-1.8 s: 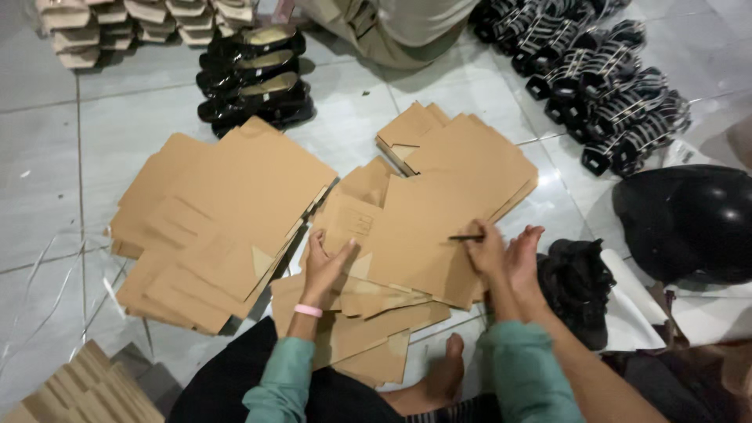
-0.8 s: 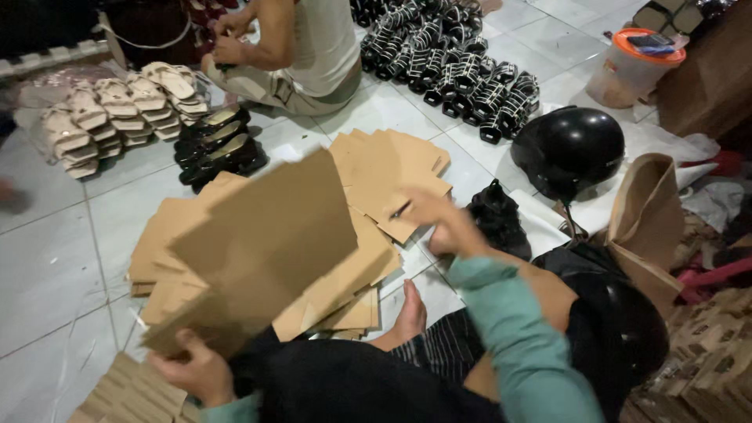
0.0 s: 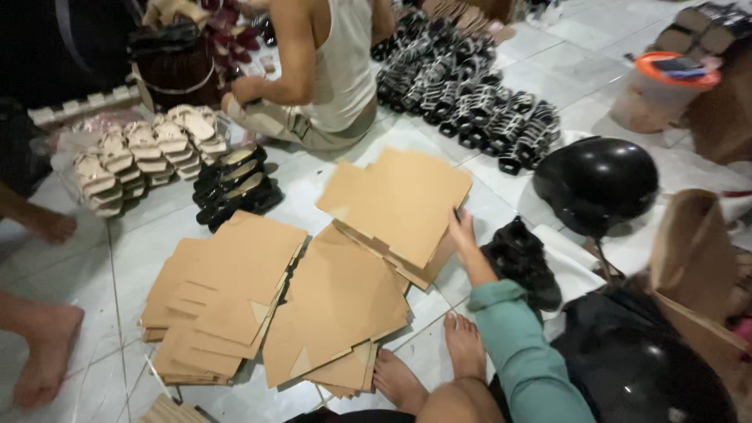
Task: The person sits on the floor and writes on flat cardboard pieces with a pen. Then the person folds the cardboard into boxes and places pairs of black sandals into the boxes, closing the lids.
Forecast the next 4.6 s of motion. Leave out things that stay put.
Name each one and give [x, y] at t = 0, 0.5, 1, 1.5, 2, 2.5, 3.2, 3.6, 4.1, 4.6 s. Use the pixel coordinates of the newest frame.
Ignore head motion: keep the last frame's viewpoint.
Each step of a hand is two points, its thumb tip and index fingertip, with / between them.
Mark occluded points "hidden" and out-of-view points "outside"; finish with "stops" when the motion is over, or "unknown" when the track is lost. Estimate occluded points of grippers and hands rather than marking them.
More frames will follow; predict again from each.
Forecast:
black pen: [362, 282] [330, 335] [330, 335] [330, 335] [330, 335] [330, 335] [330, 335] [330, 335] [330, 335] hidden
stack of flat cardboard box blanks: [397, 202] [388, 201] [389, 189] [412, 167] [492, 48] outside outside outside outside outside
left hand: [206, 374]/[194, 369] [114, 307]/[93, 309] [234, 222]/[221, 223] [352, 156]/[340, 153] [403, 42]/[398, 57] outside outside outside outside outside
right hand: [447, 203]/[447, 199] [381, 271]/[381, 257] [432, 213]/[444, 218] [446, 179]/[445, 181] [543, 62]/[541, 67] outside outside outside outside outside

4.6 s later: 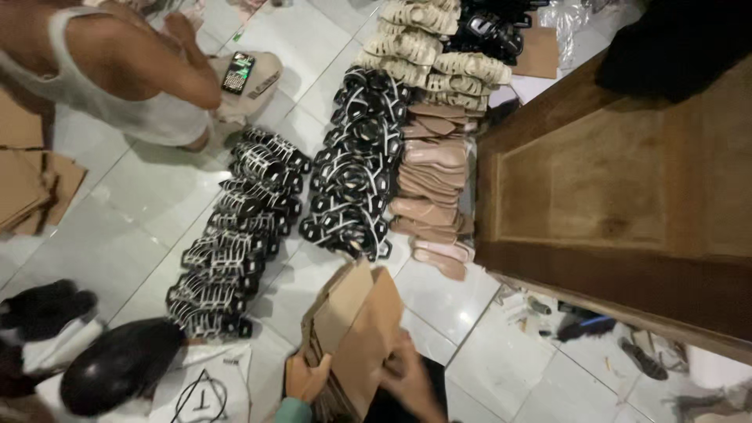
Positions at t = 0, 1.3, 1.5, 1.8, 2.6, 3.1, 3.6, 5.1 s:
stack of flat cardboard box blanks: [350, 335] [365, 317] [358, 326] [364, 325] [352, 364] [352, 364] [353, 352] [315, 374]
left hand: [328, 351]/[315, 342] [338, 332]/[327, 324] [337, 341]/[329, 332] [332, 334]/[329, 322] [326, 395]/[335, 388] [321, 405]/[328, 397] [338, 358]/[327, 341] [314, 384]/[320, 377]
right hand: [372, 375]/[387, 335] [405, 329]/[411, 319] [405, 330]/[413, 321] [403, 343]/[413, 334] [368, 380]/[375, 360] [407, 330]/[419, 319] [387, 362]/[400, 353] [344, 399]/[348, 399]

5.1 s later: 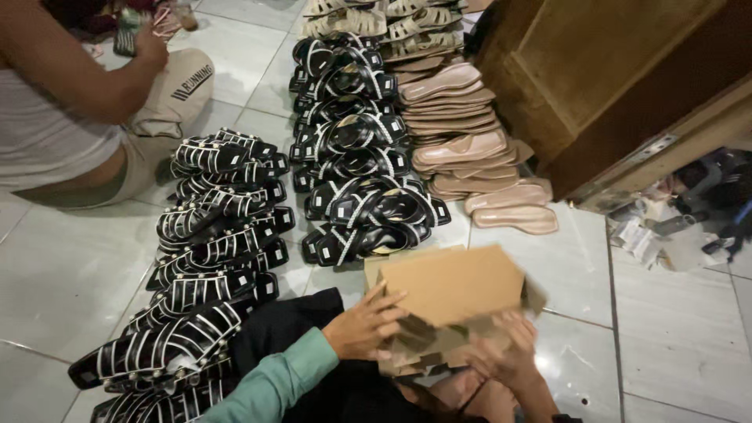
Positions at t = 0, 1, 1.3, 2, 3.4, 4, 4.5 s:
brown cardboard shoe box: [456, 300] [431, 318] [433, 320] [432, 320] [446, 314] [446, 314] [437, 311]
left hand: [388, 360]/[397, 332] [392, 328]/[402, 318] [396, 323]/[401, 316] [405, 316]/[396, 302] outside [449, 414]/[455, 391] [411, 370]/[385, 334]
right hand: [459, 349]/[471, 333] [453, 318]/[459, 311] [475, 326]/[481, 312] [462, 312]/[471, 285] outside [559, 315]/[566, 304] [487, 325]/[511, 324]

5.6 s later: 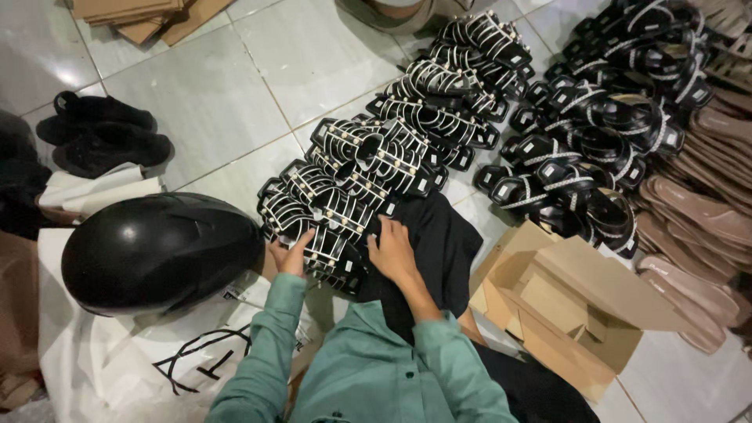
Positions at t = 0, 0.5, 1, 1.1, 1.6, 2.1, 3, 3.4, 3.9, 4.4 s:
black sandal with white straps: [308, 241] [312, 231] [388, 251] [427, 259] [590, 322] [595, 324] [601, 317] stops
black sandal with white straps: [335, 256] [339, 248] [445, 290] [525, 332] outside [592, 405] [580, 322] [578, 330] [570, 324] [570, 324]
left hand: [311, 233]/[285, 231] [314, 235]/[289, 226] [398, 224]/[389, 207] [409, 242]/[408, 226] [562, 297]/[581, 285] [590, 300]/[584, 316] [527, 294]/[548, 291] [528, 304]/[539, 299] [518, 279]/[537, 257] [540, 304]/[557, 262]
right hand: [371, 239]/[381, 216] [369, 222]/[373, 215] [490, 302]/[487, 290] [562, 342]/[554, 327] outside outside [605, 361]/[609, 345] [607, 361]/[614, 349] [605, 387]/[631, 367] [600, 378]/[632, 361]

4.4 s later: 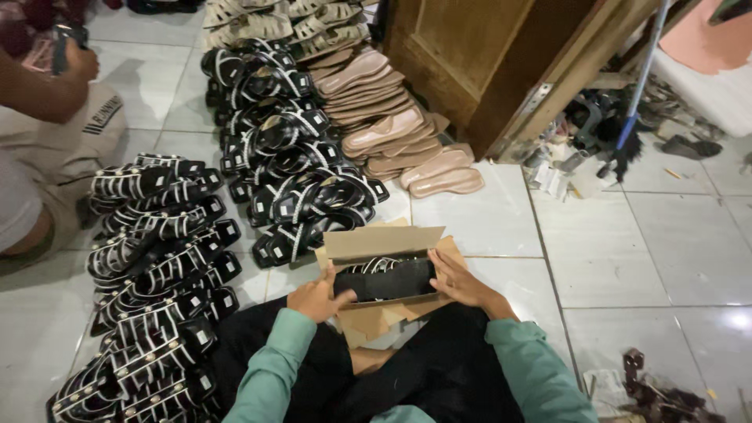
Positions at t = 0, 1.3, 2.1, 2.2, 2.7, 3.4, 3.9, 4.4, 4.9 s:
brown cardboard shoe box: [383, 273] [384, 267] [382, 268] [384, 267] [381, 251] [520, 206] [509, 220] stops
brown cardboard shoe box: hidden hidden hidden hidden hidden hidden [391, 252] [386, 290] [392, 286]
left hand: [351, 300]/[329, 262] [357, 295]/[329, 262] [357, 303]/[372, 287] [360, 302]/[372, 286] [372, 309]/[378, 294] [373, 319]/[389, 304] [357, 329]/[348, 301] [344, 294]/[334, 272] [357, 303]/[360, 300]
right hand: [431, 285]/[431, 252] [413, 292]/[394, 267] [424, 296]/[396, 277] [420, 294]/[396, 276] [408, 265]/[395, 221] [509, 229]/[517, 187] [478, 300]/[473, 288] [409, 290]/[410, 279] [418, 279]/[417, 267]

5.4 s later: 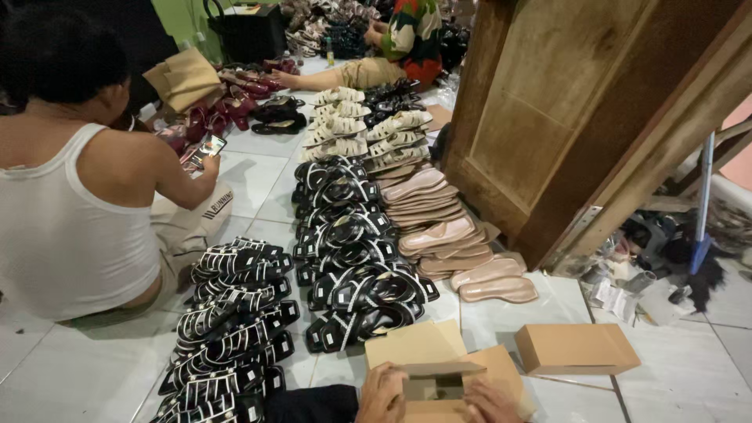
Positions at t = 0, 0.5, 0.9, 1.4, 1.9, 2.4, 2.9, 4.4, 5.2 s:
brown cardboard shoe box: [435, 390] [437, 397] [426, 371] [435, 369] stops
pair of black sandals with white straps: hidden hidden hidden outside outside outside outside [442, 361] [439, 364]
left hand: [399, 395]/[404, 379] [412, 395]/[401, 384] [362, 344]/[374, 342] [350, 372]/[342, 364] outside outside outside [407, 383]/[409, 355] [400, 391]/[404, 369]
right hand: [462, 401]/[458, 391] [467, 387]/[476, 360] [467, 388]/[480, 366] [458, 421]/[467, 382] outside outside outside [495, 371]/[473, 348] [485, 380]/[471, 361]

